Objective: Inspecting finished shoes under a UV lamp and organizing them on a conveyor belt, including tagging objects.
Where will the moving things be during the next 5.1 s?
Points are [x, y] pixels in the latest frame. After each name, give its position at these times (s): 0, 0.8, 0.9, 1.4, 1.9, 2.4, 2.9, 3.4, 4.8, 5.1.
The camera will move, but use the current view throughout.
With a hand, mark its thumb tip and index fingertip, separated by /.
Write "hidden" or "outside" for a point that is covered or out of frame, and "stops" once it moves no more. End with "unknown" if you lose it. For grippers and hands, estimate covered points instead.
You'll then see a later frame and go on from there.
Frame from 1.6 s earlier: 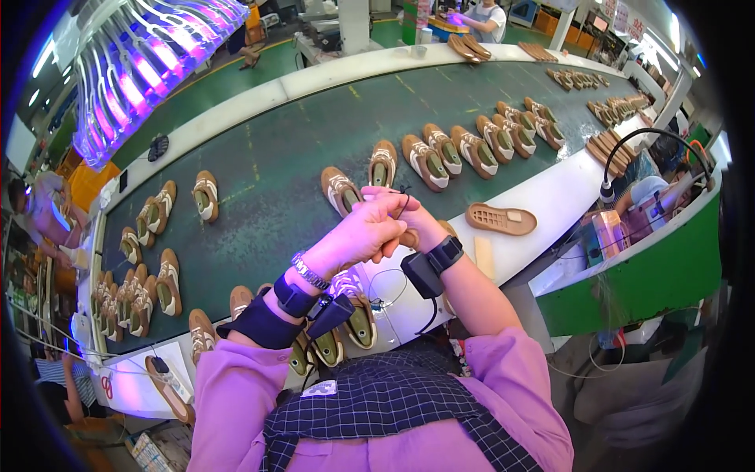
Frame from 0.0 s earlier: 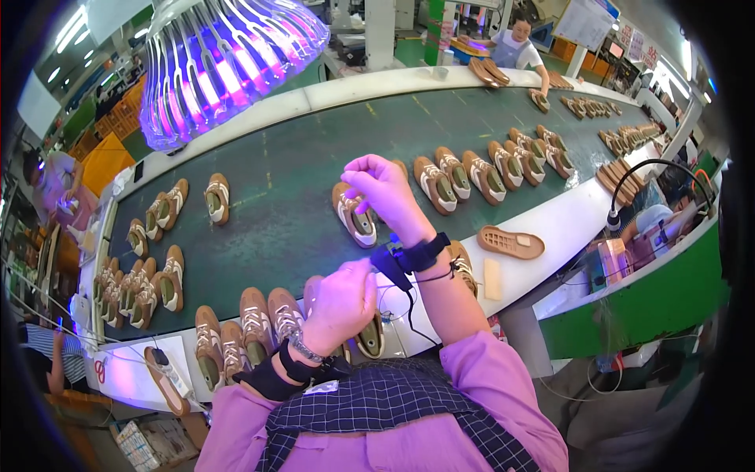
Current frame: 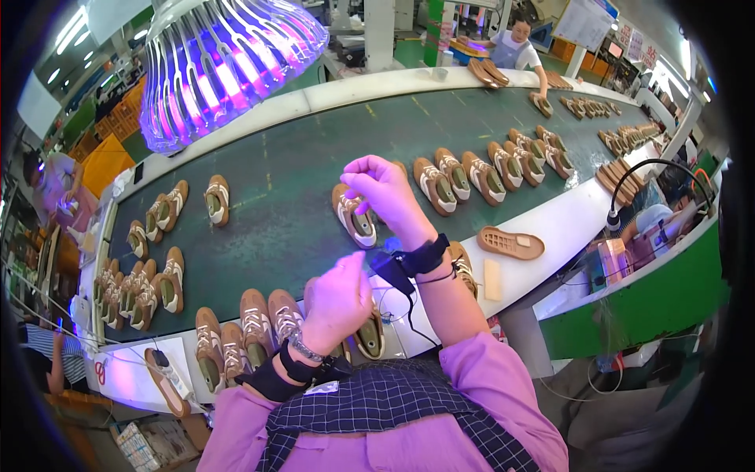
left hand: [363, 271]/[365, 258] [447, 290]/[452, 288] [452, 290]/[450, 282] [473, 288]/[467, 288] [554, 415]/[581, 393] [494, 333]/[510, 331] [467, 411]/[475, 414] [611, 367]/[630, 352] [512, 344]/[525, 324] [507, 348]/[522, 336]
right hand: [347, 175]/[346, 172] [508, 17]/[500, 17] [502, 31]/[497, 31] [472, 103]/[469, 107] [437, 169]/[439, 169] [501, 52]/[499, 52] [497, 86]/[496, 87] [477, 163]/[480, 165] [545, 132]/[541, 130] [542, 137]/[540, 135]

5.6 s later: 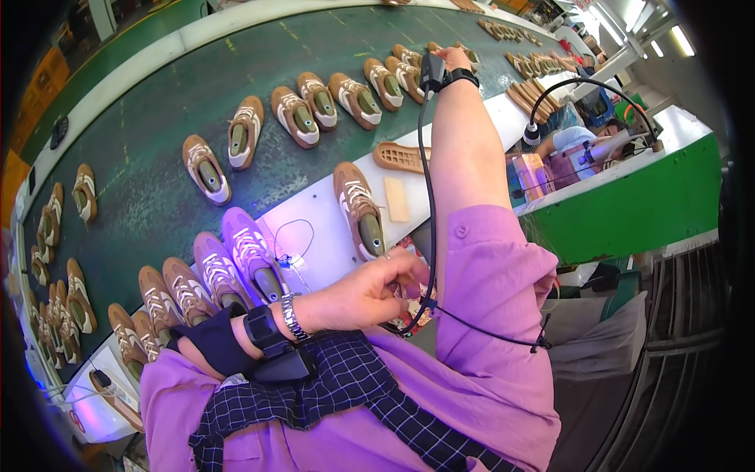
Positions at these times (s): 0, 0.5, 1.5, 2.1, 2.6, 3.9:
left hand: [412, 304]/[428, 281] [409, 341]/[416, 334] [432, 315]/[450, 270] [409, 314]/[409, 317] [392, 322]/[388, 323] [434, 357]/[438, 350]
right hand: [438, 50]/[435, 47] [446, 53]/[443, 51] [458, 48]/[458, 48] [461, 62]/[460, 61] [456, 64]/[455, 63] [399, 88]/[400, 93]

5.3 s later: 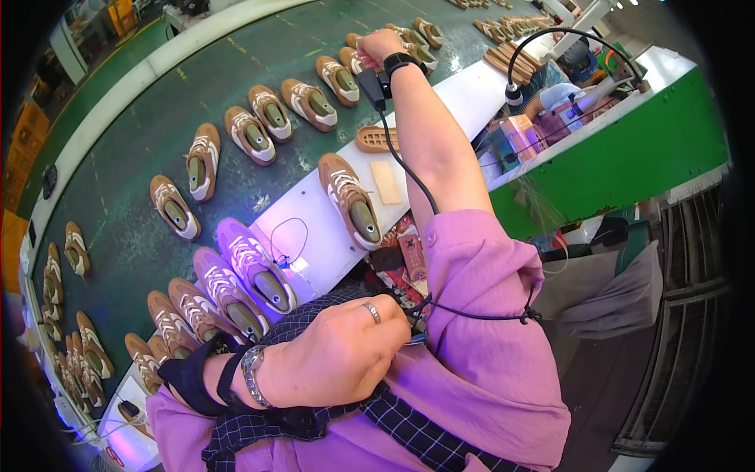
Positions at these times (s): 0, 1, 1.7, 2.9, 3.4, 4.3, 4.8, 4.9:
left hand: [386, 343]/[400, 343] [419, 341]/[419, 300] [437, 322]/[442, 276] [418, 322]/[432, 301] [410, 324]/[415, 303] [414, 324]/[406, 320] [420, 323]/[411, 319] [421, 322]/[412, 318]
right hand: [362, 44]/[361, 52] [379, 17]/[378, 21] [384, 18]/[385, 21] [398, 17]/[398, 20] [403, 20]/[404, 23] [378, 11]/[377, 16] stops

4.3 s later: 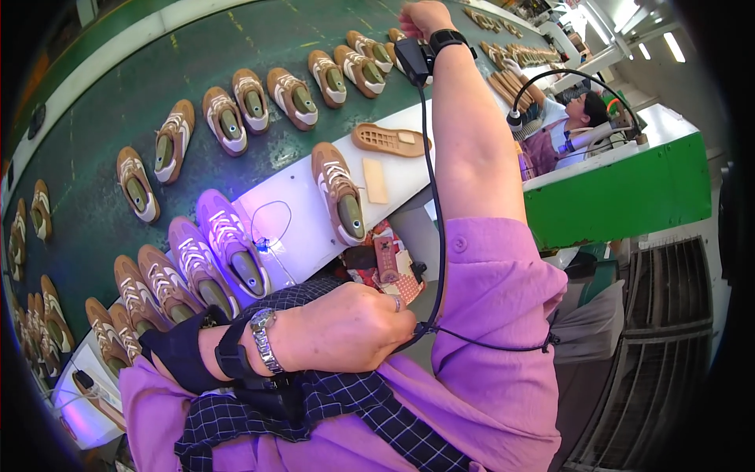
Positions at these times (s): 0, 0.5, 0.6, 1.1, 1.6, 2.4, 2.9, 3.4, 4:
tan sneaker with white stripes: [138, 185] [138, 185] [138, 185] [138, 185] [138, 185] [138, 185] [44, 228] [65, 317] [75, 329]
tan sneaker with white stripes: [173, 142] [173, 142] [173, 142] [173, 142] [173, 142] [173, 142] [173, 142] [173, 142] [192, 135]
left hand: [395, 338]/[387, 333] [400, 337]/[393, 332] [402, 336]/[393, 332] [402, 331]/[419, 284] [175, 202]/[195, 191] [156, 312]/[160, 300] [157, 330]/[157, 317] [146, 305]/[158, 273] [135, 334]/[158, 295]
right hand: [402, 10]/[401, 15] [404, 15]/[403, 18] [403, 16]/[401, 19] [400, 26]/[398, 30] [322, 130]/[324, 132] [146, 188]/[157, 176] [142, 200]/[145, 200] [148, 191]/[161, 178] [212, 141]/[204, 139]

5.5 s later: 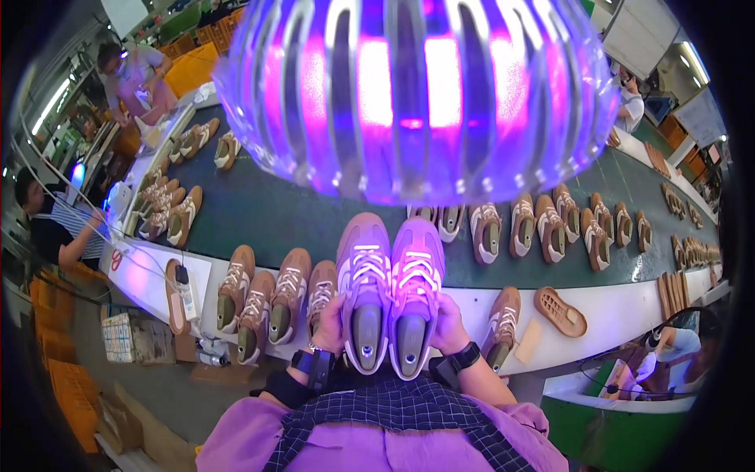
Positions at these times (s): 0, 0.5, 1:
tan sneaker with white stripes: [365, 293] [334, 271] [337, 275]
tan sneaker with white stripes: [415, 296] [451, 271] [448, 277]
left hand: [342, 289]/[366, 287] [319, 269]/[334, 260] [323, 271]/[335, 265]
right hand: [435, 292]/[408, 284] [468, 270]/[459, 254] [461, 280]/[453, 269]

